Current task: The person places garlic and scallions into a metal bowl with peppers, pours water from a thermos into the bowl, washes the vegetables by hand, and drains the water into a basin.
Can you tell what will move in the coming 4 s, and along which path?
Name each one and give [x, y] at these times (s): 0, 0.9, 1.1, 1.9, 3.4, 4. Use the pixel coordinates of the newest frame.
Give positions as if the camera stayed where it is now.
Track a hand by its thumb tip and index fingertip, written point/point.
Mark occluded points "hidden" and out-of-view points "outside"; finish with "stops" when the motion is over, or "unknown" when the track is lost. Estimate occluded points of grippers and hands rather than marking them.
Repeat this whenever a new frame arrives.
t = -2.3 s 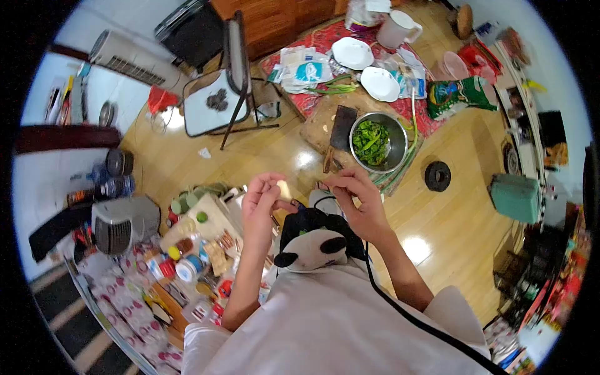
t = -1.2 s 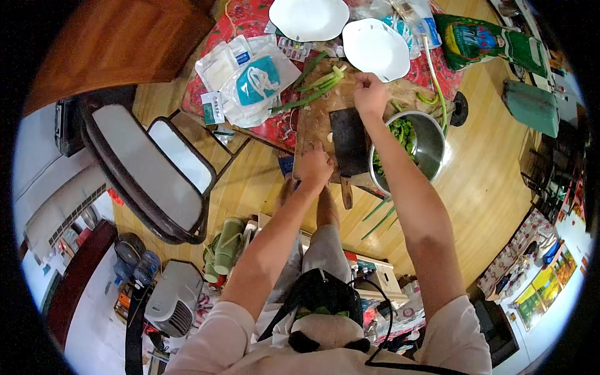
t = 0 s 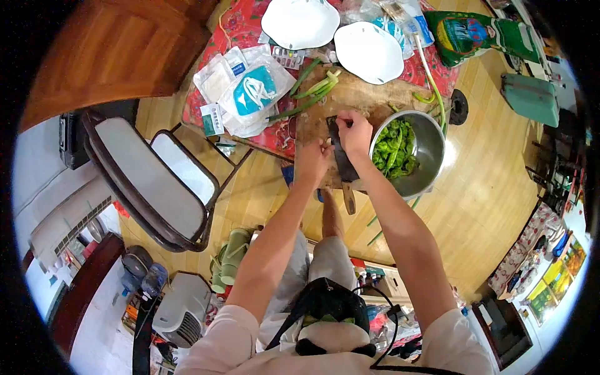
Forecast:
peeled garlic cloves: [327, 143] [327, 144] hidden hidden hidden [384, 242]
left hand: [330, 144]/[322, 145] [329, 150]/[321, 138] [329, 149]/[320, 137] [332, 148]/[328, 140] [392, 202]/[382, 221] [390, 240]/[384, 237]
right hand: [340, 114]/[341, 109] [351, 96]/[348, 102] [352, 105]/[349, 111] [383, 179]/[376, 171] [398, 227]/[396, 211] [394, 245]/[391, 231]

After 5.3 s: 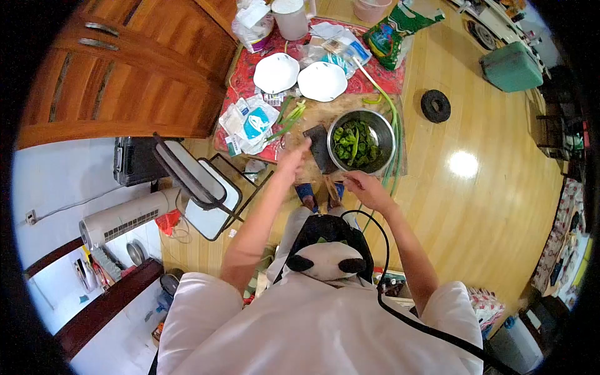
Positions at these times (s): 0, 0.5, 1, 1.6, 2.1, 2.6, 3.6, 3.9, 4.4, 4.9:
long whole scallion: [395, 122] [395, 122] [395, 122] [395, 122] [403, 127] [444, 129] [411, 149] [427, 142] [406, 138] [399, 146]
peeled garlic cloves: hidden hidden hidden [321, 118] [326, 133] hidden hidden hidden hidden hidden
left hand: [306, 135]/[305, 144] [297, 98]/[307, 112] [304, 94]/[309, 103] [318, 98]/[322, 107] [327, 115]/[332, 120] [373, 148]/[361, 122] [377, 156]/[362, 150] [383, 155]/[368, 150] [361, 157]/[341, 146] [387, 173]/[381, 155]
right hand: [349, 180]/[346, 175] [387, 185]/[383, 183] [386, 175]/[399, 165] [380, 160]/[400, 147] [398, 154]/[402, 154] [448, 165]/[455, 153] [457, 174]/[474, 147] [486, 163]/[527, 153] [457, 167]/[468, 160] [439, 170]/[441, 147]

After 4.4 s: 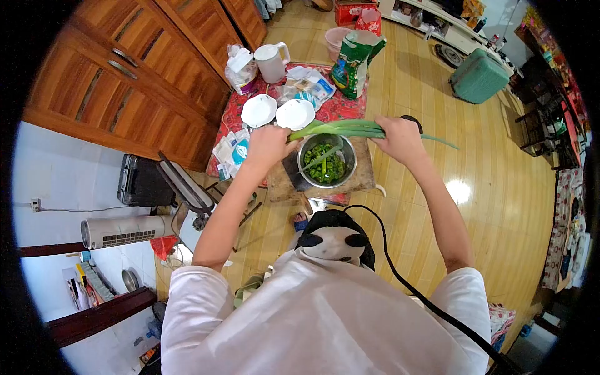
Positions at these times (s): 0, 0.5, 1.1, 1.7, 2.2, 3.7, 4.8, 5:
long whole scallion: [336, 128] [329, 132] [329, 136] [327, 137] [340, 161] [365, 136] [362, 141] [362, 140]
left hand: [298, 141]/[284, 135] [309, 141]/[303, 130] [303, 146]/[308, 133] [312, 148]/[308, 126] [316, 165]/[322, 152] [298, 160]/[301, 171] [274, 164]/[278, 169] [266, 151]/[258, 151]
right hand: [374, 135]/[381, 126] [359, 140]/[352, 120] [353, 137]/[344, 121] [346, 140]/[346, 126] [343, 168]/[348, 155] [370, 152]/[376, 147] [358, 170]/[360, 165] [361, 173]/[364, 167]

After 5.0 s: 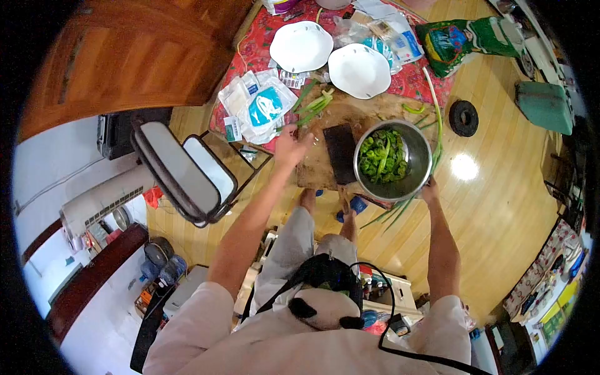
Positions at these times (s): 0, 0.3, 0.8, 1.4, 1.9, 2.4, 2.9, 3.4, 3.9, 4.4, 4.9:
bunch of short scallion pieces: [313, 105] [316, 101] [317, 99] [333, 107] [447, 220] [486, 284] [499, 279] [431, 195] [408, 160] [415, 164] [415, 164]
peeled garlic cloves: hidden hidden hidden hidden hidden hidden hidden [377, 185] [384, 165] [393, 171] [404, 183]
left hand: [312, 132]/[296, 124] [310, 108]/[293, 95] [310, 112]/[301, 109] [325, 125]/[323, 122] [411, 187]/[397, 205] [455, 225]/[447, 238] [463, 243]/[448, 251] [387, 166]/[388, 172] [389, 152]/[392, 153] [393, 161]/[399, 161] [375, 156]/[367, 150]
right hand: [418, 176]/[423, 168] [440, 177]/[447, 169] [363, 148]/[359, 137] [351, 98]/[342, 92] [478, 142]/[438, 140] [523, 192]/[501, 188] [519, 191]/[503, 180] [416, 172]/[412, 167] [406, 152]/[402, 149] [394, 169]/[400, 159] [412, 172]/[405, 173]

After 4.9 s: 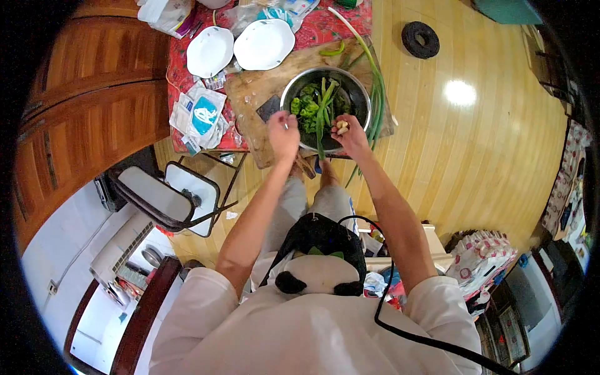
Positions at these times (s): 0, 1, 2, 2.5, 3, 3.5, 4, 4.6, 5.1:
metal bowl of green peppers: [325, 110] [394, 173] [528, 237] [564, 163] [568, 105] hidden hidden hidden hidden
bunch of short scallion pieces: [322, 109] [390, 165] [526, 228] [559, 159] [564, 102] hidden hidden hidden hidden
peeled garlic cloves: [342, 127] [421, 195] [532, 250] [567, 178] hidden hidden hidden hidden hidden
left hand: [292, 113]/[285, 112] [346, 203]/[348, 195] [510, 260]/[510, 248] [555, 184]/[552, 174] [567, 129]/[562, 119] [574, 109]/[568, 100] unknown
right hand: [346, 112]/[338, 116] [420, 195]/[419, 177] [530, 251]/[535, 246] [569, 177]/[569, 174] unknown

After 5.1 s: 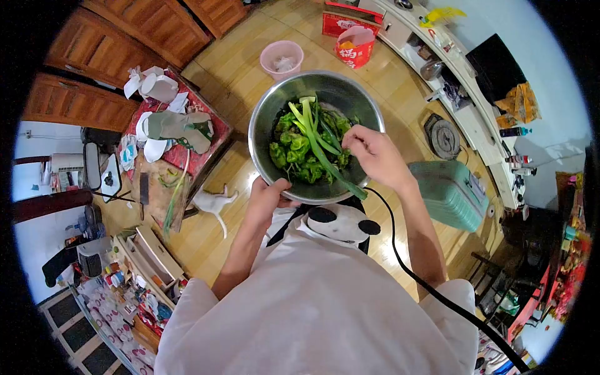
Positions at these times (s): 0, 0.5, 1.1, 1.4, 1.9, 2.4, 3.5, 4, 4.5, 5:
metal bowl of green peppers: [317, 138] [284, 47] [249, 44] [253, 41] [264, 40] [274, 24] [305, 20] [227, 102] [218, 231] [199, 307]
bunch of short scallion pieces: [313, 139] [282, 48] [249, 46] [253, 42] [264, 42] [271, 25] [302, 20] [228, 105] [220, 234] [201, 309]
peeled garlic cloves: hidden [310, 31] [295, 22] [291, 19] [285, 16] [283, 16] [312, 3] [239, 96] [217, 225] [198, 304]
left hand: [286, 180]/[288, 172] [266, 70]/[269, 70] [247, 58]/[248, 61] [257, 51]/[259, 53] [268, 50]/[270, 53] [275, 38]/[276, 39] [286, 37]/[287, 41] [246, 139]/[249, 137] [261, 252]/[259, 245] [229, 318]/[230, 312]
right hand: [350, 142]/[348, 144] [307, 18]/[306, 27] [279, 14]/[278, 19] [280, 29]/[283, 34] [281, 17]/[278, 15] [282, 18]/[281, 18] [331, 7]/[325, 2] [248, 47]/[242, 38] [200, 181]/[191, 182] [177, 279]/[170, 280]

